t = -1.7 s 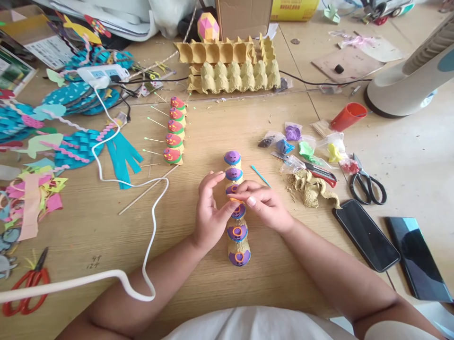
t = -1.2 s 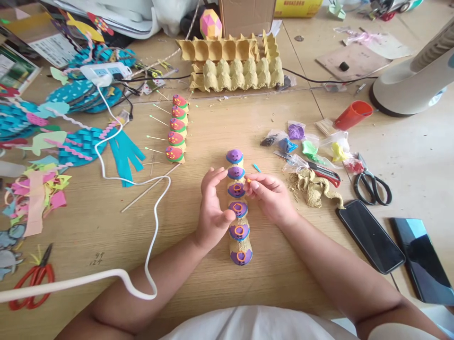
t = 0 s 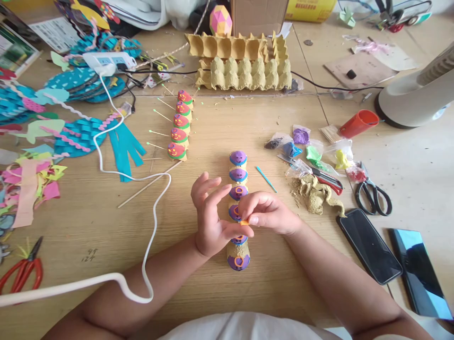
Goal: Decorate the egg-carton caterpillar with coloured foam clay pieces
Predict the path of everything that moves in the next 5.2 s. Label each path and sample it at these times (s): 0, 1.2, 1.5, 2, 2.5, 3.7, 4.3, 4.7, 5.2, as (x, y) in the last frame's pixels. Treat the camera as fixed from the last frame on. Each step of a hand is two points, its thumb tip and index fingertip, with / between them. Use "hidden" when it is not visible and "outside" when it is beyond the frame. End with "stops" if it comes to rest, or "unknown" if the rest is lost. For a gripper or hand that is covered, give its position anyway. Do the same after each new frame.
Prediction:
small orange foam clay piece: (244, 223) (239, 222) (242, 220) (237, 213) (239, 215) (238, 212) (253, 177) (251, 178) (252, 190)
left hand: (252, 238)/(229, 187) (248, 232)/(223, 178) (249, 230)/(222, 178) (245, 211)/(220, 175) (245, 212)/(222, 176) (249, 212)/(226, 175) (182, 185)/(220, 170) (185, 183)/(216, 169) (195, 193)/(224, 176)
right hand: (249, 223)/(246, 219) (269, 205)/(232, 222) (265, 206)/(230, 220) (264, 202)/(230, 211) (266, 201)/(234, 214) (249, 211)/(234, 213) (260, 177)/(249, 177) (252, 185)/(244, 173) (245, 192)/(243, 185)

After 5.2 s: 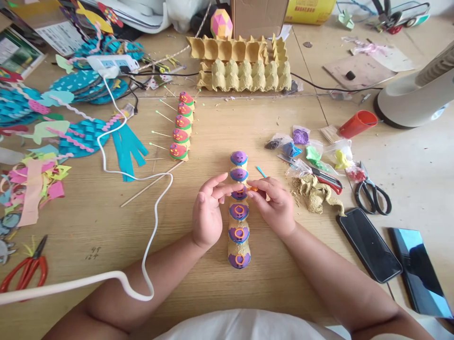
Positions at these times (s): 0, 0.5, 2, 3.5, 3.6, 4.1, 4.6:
left hand: (198, 192)/(225, 176) (202, 192)/(229, 176) (203, 185)/(231, 179) stops
right hand: (246, 191)/(243, 184) (247, 193)/(240, 178) (247, 192)/(245, 186) (253, 186)/(251, 187) (256, 184)/(254, 186) (251, 188)/(253, 178) (249, 189)/(248, 179)

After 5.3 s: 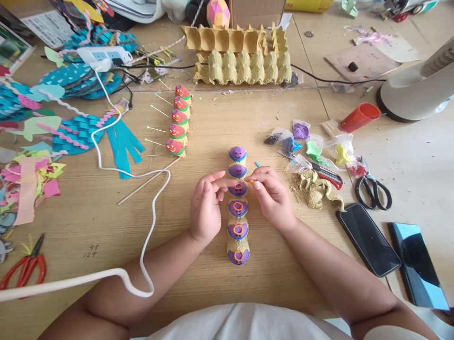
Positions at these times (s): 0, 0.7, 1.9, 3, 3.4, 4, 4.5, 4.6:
small orange foam clay piece: (253, 181) (245, 196) (257, 171) (262, 181) (261, 186) (254, 191) (249, 195) (246, 193)
left hand: (206, 180)/(223, 175) (243, 197)/(244, 196) (220, 179)/(217, 168) (221, 180)/(221, 171) (221, 180)/(223, 173) (231, 186)/(234, 180) (244, 195)/(246, 193) (240, 193)/(241, 191)
right hand: (253, 182)/(244, 182) (247, 198)/(236, 199) (259, 172)/(258, 174) (263, 170)/(262, 191) (257, 174)/(256, 190) (256, 179)/(249, 197) (257, 189)/(243, 201) (246, 200)/(239, 187)

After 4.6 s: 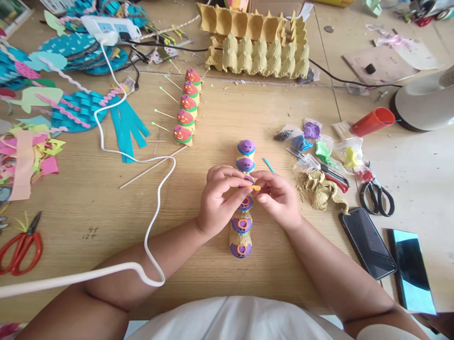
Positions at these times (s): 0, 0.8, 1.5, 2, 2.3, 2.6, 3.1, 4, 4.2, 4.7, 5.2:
small orange foam clay piece: (256, 188) (259, 184) (265, 193) (259, 185) (254, 187) (253, 189) (255, 190) (261, 180) (258, 182) (258, 189) (261, 185)
left hand: (250, 188)/(251, 186) (254, 193)/(252, 182) (261, 203)/(259, 185) (252, 187)/(255, 185) (252, 191)/(253, 182) (255, 194)/(256, 186) (248, 189)/(253, 187) (248, 192)/(249, 179) (248, 191)/(249, 177) (251, 192)/(253, 180) (250, 188)/(252, 186)
right hand: (256, 195)/(249, 181) (263, 180)/(257, 197) (275, 181)/(264, 206) (256, 190)/(251, 196) (254, 190)/(255, 204) (257, 192)/(256, 207) (249, 197)/(247, 186) (265, 177)/(259, 186) (263, 178)/(256, 186) (266, 179)/(257, 201) (257, 192)/(248, 184)

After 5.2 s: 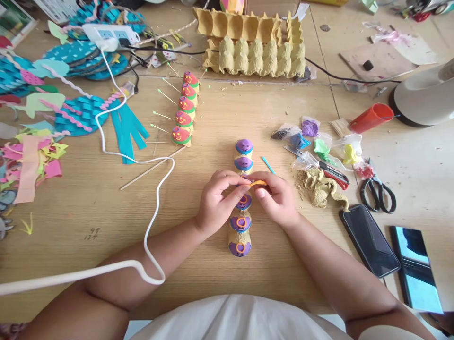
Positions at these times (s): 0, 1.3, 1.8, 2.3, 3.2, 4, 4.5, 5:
small orange foam clay piece: (258, 183) (252, 183) (256, 175) (264, 166) (254, 152) stops
left hand: (248, 186)/(250, 184) (246, 185)/(249, 175) (228, 174)/(238, 168) (227, 177)/(229, 161) (249, 153)/(248, 149) (243, 149)/(246, 149) (243, 149)/(248, 149) (247, 153)/(247, 151)
right hand: (254, 189)/(246, 183) (252, 184)/(251, 190) (265, 174)/(257, 189) (269, 168)/(265, 172) (256, 154)/(254, 155) (251, 155)/(251, 157) unknown

